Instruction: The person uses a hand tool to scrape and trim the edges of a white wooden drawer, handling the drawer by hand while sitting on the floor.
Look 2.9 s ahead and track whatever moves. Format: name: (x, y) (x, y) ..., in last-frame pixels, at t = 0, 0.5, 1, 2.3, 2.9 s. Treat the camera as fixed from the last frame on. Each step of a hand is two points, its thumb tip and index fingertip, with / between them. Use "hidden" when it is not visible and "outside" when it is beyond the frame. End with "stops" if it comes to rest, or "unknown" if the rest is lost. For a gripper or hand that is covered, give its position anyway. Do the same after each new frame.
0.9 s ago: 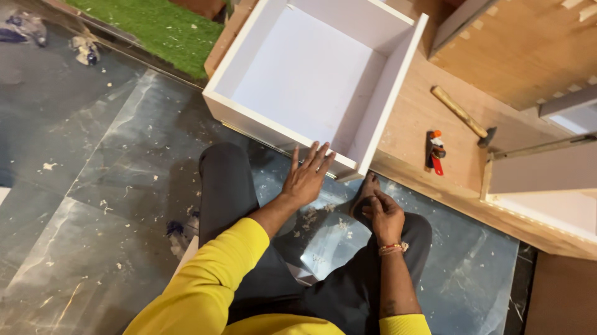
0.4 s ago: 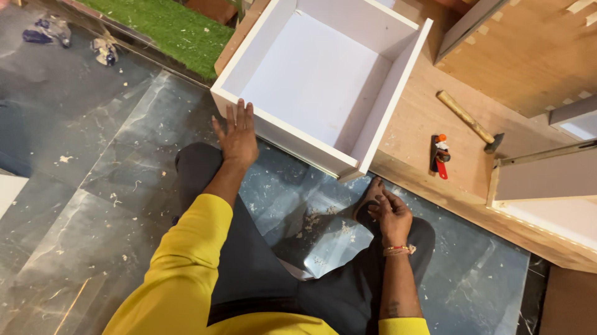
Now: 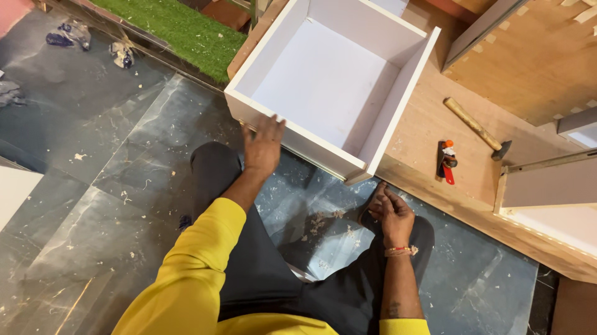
left hand: (271, 144)/(280, 117) (273, 145)/(283, 122) (282, 143)/(279, 118) (269, 113)/(247, 120) (290, 121)/(284, 127)
right hand: (385, 197)/(383, 191) (387, 197)/(386, 190) (385, 197)/(384, 191) (361, 200)/(366, 193) (379, 182)/(379, 180)

